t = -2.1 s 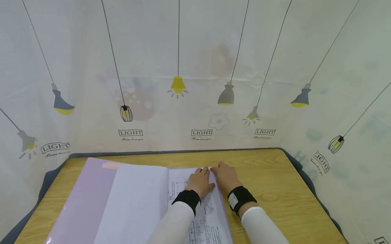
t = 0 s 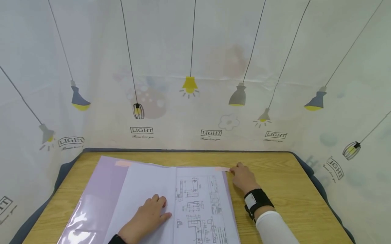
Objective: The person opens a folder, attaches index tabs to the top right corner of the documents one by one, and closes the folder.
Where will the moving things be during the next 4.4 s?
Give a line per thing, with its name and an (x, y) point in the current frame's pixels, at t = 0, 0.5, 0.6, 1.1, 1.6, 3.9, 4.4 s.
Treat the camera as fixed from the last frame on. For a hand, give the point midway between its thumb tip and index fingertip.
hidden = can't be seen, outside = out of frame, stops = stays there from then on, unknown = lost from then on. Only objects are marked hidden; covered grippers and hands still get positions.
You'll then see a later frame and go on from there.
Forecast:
left hand: (171, 207) (171, 207) (171, 207) (171, 207) (196, 224) unknown
right hand: (232, 170) (233, 169) (233, 174) (231, 194) stops

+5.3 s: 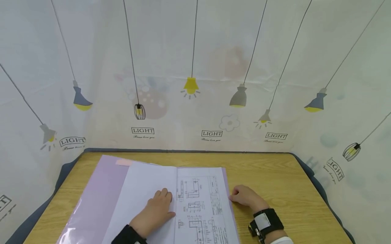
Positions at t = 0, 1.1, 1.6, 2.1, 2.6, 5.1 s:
pink index tab: hidden hidden hidden hidden (197, 223) (208, 198)
left hand: (176, 202) (175, 204) (175, 204) (180, 202) (195, 216) unknown

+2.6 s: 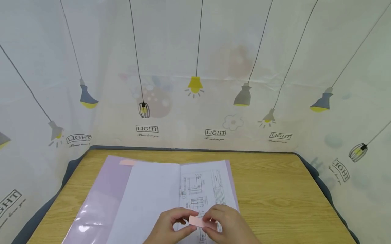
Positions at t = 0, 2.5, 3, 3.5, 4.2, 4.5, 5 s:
pink index tab: (200, 221) (211, 197) (212, 199) (214, 199) (214, 200) (216, 198) (220, 170)
right hand: (203, 220) (216, 196) (217, 200) (218, 200) (219, 200) (220, 193) (221, 167)

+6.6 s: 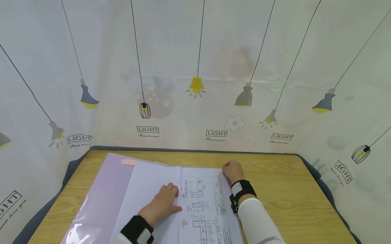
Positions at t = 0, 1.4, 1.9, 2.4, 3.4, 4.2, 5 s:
left hand: (181, 199) (181, 199) (187, 194) (217, 181) (224, 176) (221, 178) (183, 197)
right hand: (223, 167) (227, 170) (227, 171) (228, 171) (227, 170) (236, 172) (236, 171)

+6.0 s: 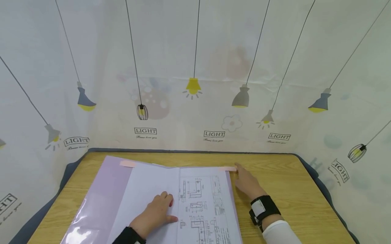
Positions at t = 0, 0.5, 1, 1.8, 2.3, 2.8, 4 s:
left hand: (177, 209) (177, 209) (177, 209) (103, 201) (83, 218) (88, 192) unknown
right hand: (235, 168) (236, 198) (235, 202) stops

